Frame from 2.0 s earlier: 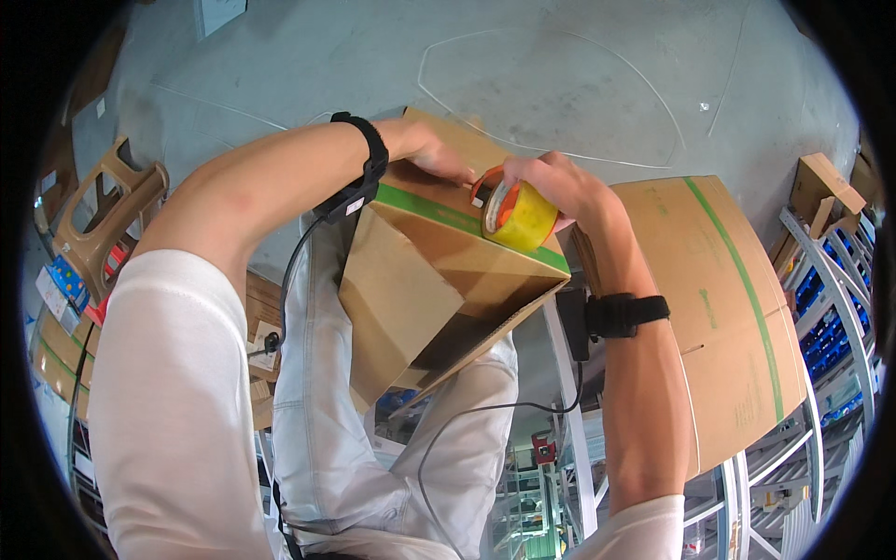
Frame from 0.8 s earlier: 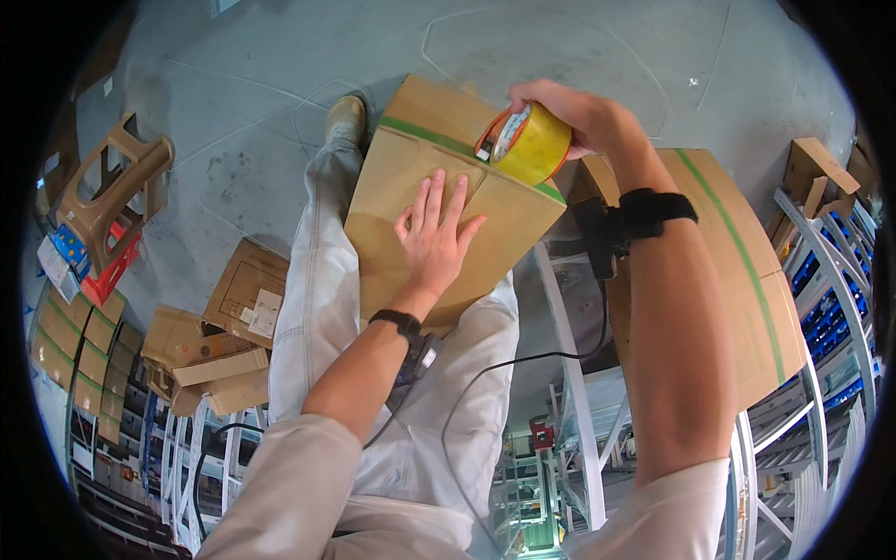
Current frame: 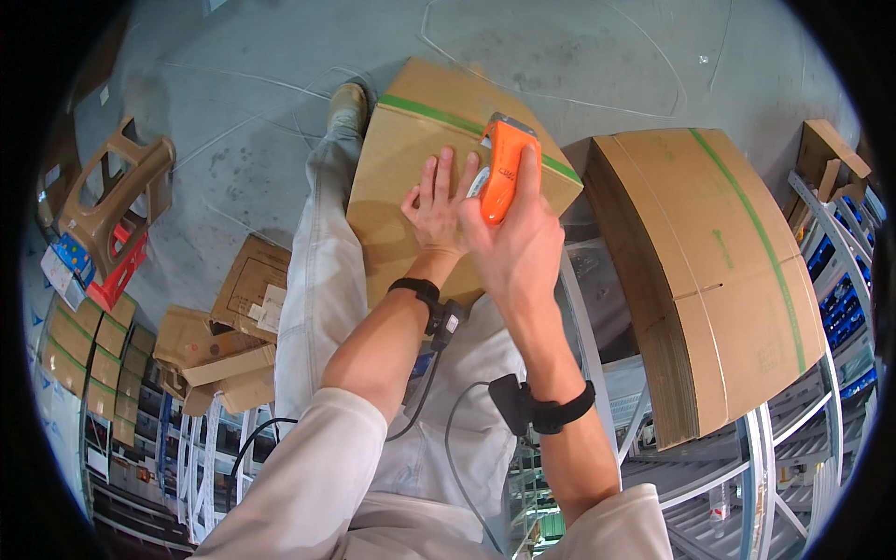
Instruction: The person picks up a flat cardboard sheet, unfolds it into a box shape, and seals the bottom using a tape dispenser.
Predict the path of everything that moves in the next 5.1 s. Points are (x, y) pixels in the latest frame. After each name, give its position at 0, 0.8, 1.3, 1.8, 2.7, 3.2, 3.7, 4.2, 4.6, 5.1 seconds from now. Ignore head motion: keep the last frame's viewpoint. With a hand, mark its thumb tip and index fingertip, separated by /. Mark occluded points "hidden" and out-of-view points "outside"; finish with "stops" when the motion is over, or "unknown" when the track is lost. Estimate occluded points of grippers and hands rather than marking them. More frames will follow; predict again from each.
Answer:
cardboard box with green stripe: (441, 175) (451, 179) (459, 185) (447, 204) (451, 217) (445, 220) (447, 214) (457, 159) (461, 150) (457, 150)
orange tape dispenser with tape roll: (504, 168) (475, 211) (456, 238) (487, 186) (473, 226) (471, 231) (470, 222) (505, 117) (452, 198) (440, 195)
left hand: (470, 193)/(470, 156) (446, 227)/(447, 188) (414, 172)/(412, 131) (490, 117)/(471, 85) (460, 150)/(467, 123) (472, 153)/(458, 128) (481, 143)/(463, 118) (527, 35)/(523, 3) (526, 44)/(552, 25) (544, 116)/(590, 105)
right hand: (475, 202)/(532, 151) (435, 258)/(498, 201) (418, 274)/(475, 220) (452, 230)/(511, 171) (440, 265)/(491, 205) (443, 270)/(491, 208) (437, 259)/(495, 201) (457, 157)/(532, 99) (408, 237)/(472, 184) (399, 228)/(464, 175)

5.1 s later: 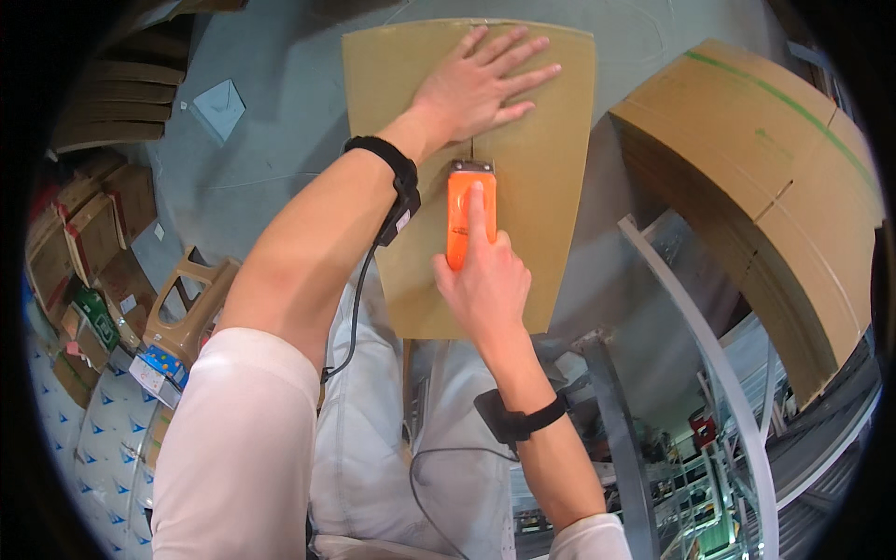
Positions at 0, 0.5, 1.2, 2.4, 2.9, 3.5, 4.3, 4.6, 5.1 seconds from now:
cardboard box with green stripe: (469, 168) (461, 170) (454, 187) (448, 210) (451, 223) (467, 224) (467, 178) (479, 174) (524, 243)
orange tape dispenser with tape roll: (470, 214) (466, 237) (457, 295) (451, 383) (446, 318) (458, 280) (522, 306) (541, 284) (508, 389)
left hand: (527, 101)/(557, 67) (532, 108)/(556, 64) (520, 178)/(536, 134) (511, 247)/(539, 213) (510, 245)/(540, 213) (529, 244)/(559, 210) (403, 156)/(345, 124) (437, 168)/(403, 116) (463, 239)/(426, 204)
right hand: (446, 261)/(483, 186) (443, 298)/(476, 230) (439, 343)/(467, 283) (436, 414)/(456, 381) (435, 331)/(442, 308) (446, 291)/(461, 279) (519, 303)/(535, 294) (510, 303)/(521, 283) (512, 394)/(516, 383)

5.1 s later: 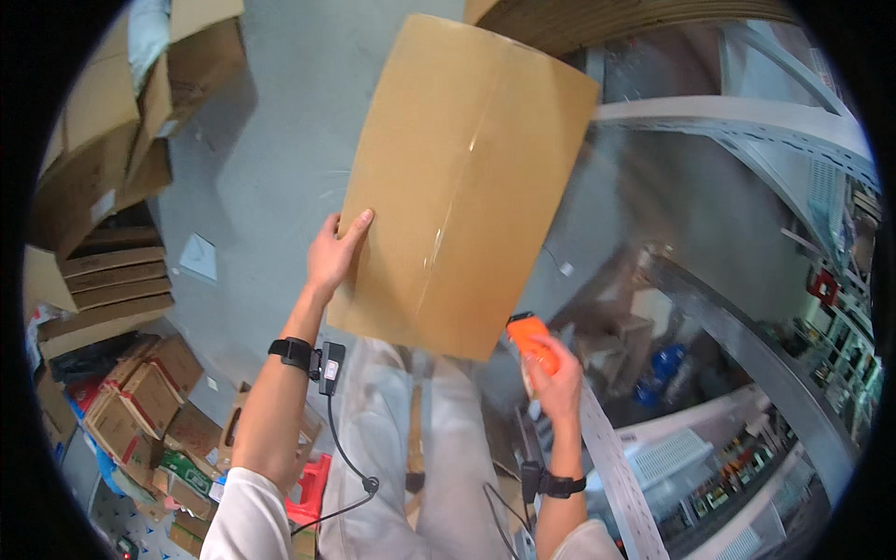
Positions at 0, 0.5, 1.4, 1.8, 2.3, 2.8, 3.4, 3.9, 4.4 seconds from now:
cardboard box with green stripe: (459, 189) (455, 181) (455, 181) (455, 181) (455, 181) (465, 166) (450, 161) (438, 138) (469, 130)
orange tape dispenser with tape roll: (532, 344) (516, 342) (399, 175) (491, 116) (423, 129) (486, 130) (519, 144) (523, 141) (498, 141)
left hand: (364, 211)/(337, 212) (381, 270)/(443, 276) (311, 142)/(304, 133) (330, 119)/(324, 116) (355, 107)/(358, 105) (408, 108)/(410, 105) (418, 90)/(427, 89) (410, 61)/(404, 71) (405, 71)/(390, 80)
right hand: (537, 347)/(540, 334) (549, 389)/(561, 307) (445, 252)/(456, 139) (509, 155)/(511, 86) (415, 163)/(446, 93) (487, 156)/(512, 94) (531, 167)/(542, 110) (546, 158)/(536, 117) (524, 188)/(500, 133)

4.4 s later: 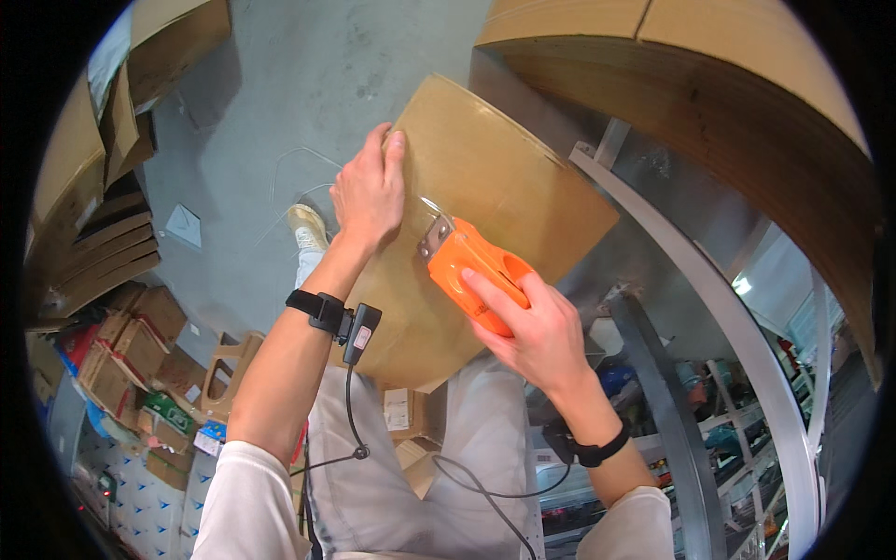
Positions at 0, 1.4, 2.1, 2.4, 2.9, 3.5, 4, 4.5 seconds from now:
cardboard box with green stripe: (455, 231) (376, 207) (359, 201) (361, 190) (380, 199) (410, 219) (421, 176) (402, 173)
orange tape dispenser with tape roll: (476, 273) (489, 229) (526, 240) (482, 191) (522, 201) (544, 221) (585, 170) (487, 352)
left hand: (398, 136)/(384, 128) (274, 98)/(293, 109) (237, 100)/(259, 102) (233, 99)/(255, 102) (241, 97)/(262, 97) (313, 129)/(322, 133) (292, 163)/(311, 154) (332, 277)/(361, 255)
right hand: (488, 323)/(477, 276) (483, 244)/(477, 233) (512, 254)/(554, 240) (443, 233)/(518, 202) (516, 207)/(546, 199) (553, 220)/(568, 205) (561, 170)/(579, 152) (517, 405)/(533, 343)

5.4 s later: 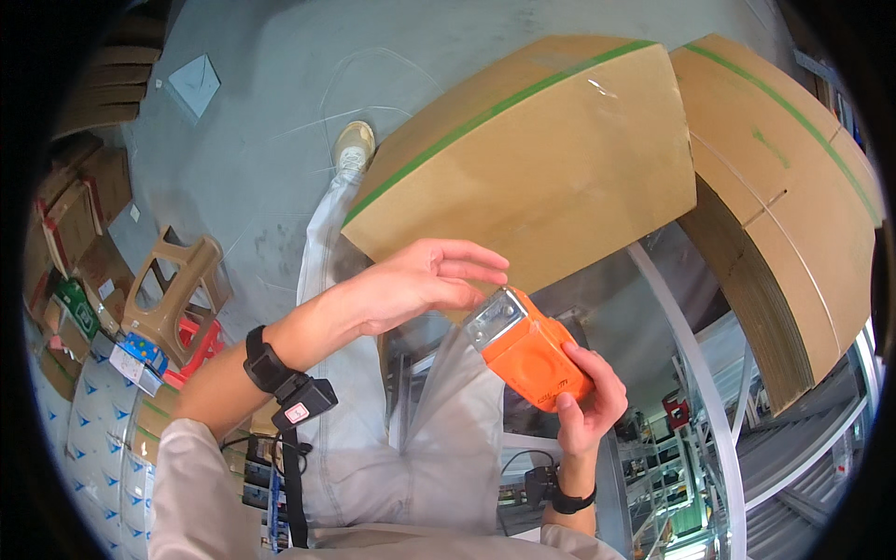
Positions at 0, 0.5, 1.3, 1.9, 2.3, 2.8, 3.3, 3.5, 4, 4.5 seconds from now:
cardboard box with green stripe: (539, 168) (539, 168) (539, 168) (525, 173) (505, 158) (516, 172) (545, 194) (553, 219) (464, 151) (400, 137)
orange tape dispenser with tape roll: (529, 350) (487, 344) (523, 404) (523, 399) (523, 391) (524, 376) (519, 338) (521, 341) (549, 321) (485, 266)
left hand: (476, 300)/(502, 265) (427, 238)/(432, 216) (414, 109)/(418, 103) (436, 142)/(442, 134) (424, 117)/(436, 142) (413, 109)/(423, 113) (451, 160)/(438, 136) (451, 154)/(427, 125) (351, 77)/(346, 65) (309, 30)/(328, 35)
right hand: (557, 395)/(570, 347) (488, 394)/(527, 348) (520, 432)/(553, 405) (518, 422)/(552, 396) (522, 411)/(553, 388) (526, 393)/(551, 369) (514, 366)/(531, 332) (526, 371)/(539, 342) (535, 334)/(549, 311) (458, 250)/(459, 242)

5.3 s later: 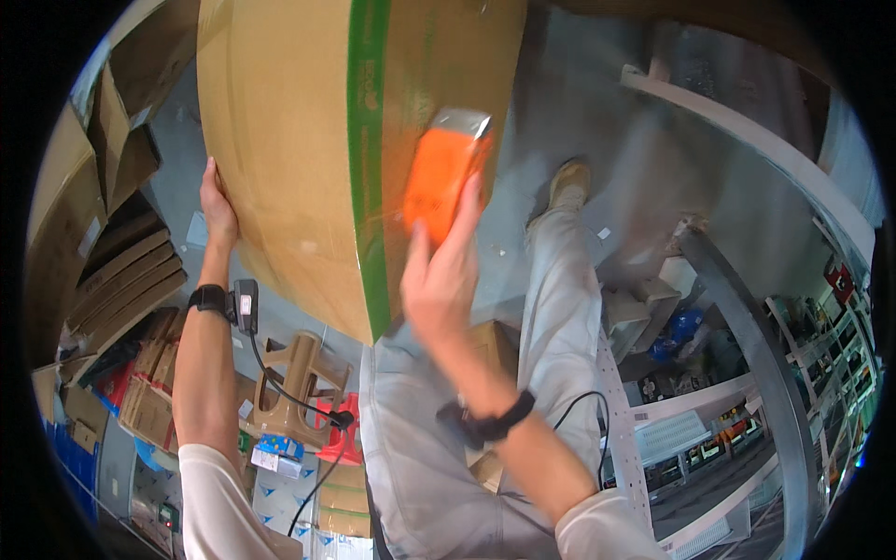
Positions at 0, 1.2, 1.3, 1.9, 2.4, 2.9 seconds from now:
cardboard box with green stripe: (343, 147) (457, 123) (472, 124) (465, 128) (492, 72) (445, 71)
orange tape dispenser with tape roll: (445, 175) (587, 186) (596, 191) (588, 195) (606, 236) (823, 423)
left hand: (206, 158)/(230, 144) (336, 184)/(309, 153) (406, 195)/(359, 149) (364, 226)/(349, 180) (352, 227)/(335, 180) (335, 273)/(330, 251)
right hand: (429, 208)/(486, 163) (582, 199)/(599, 184) (584, 200)/(601, 184) (583, 200)/(594, 186) (613, 280)/(620, 254) (819, 445)/(826, 416)

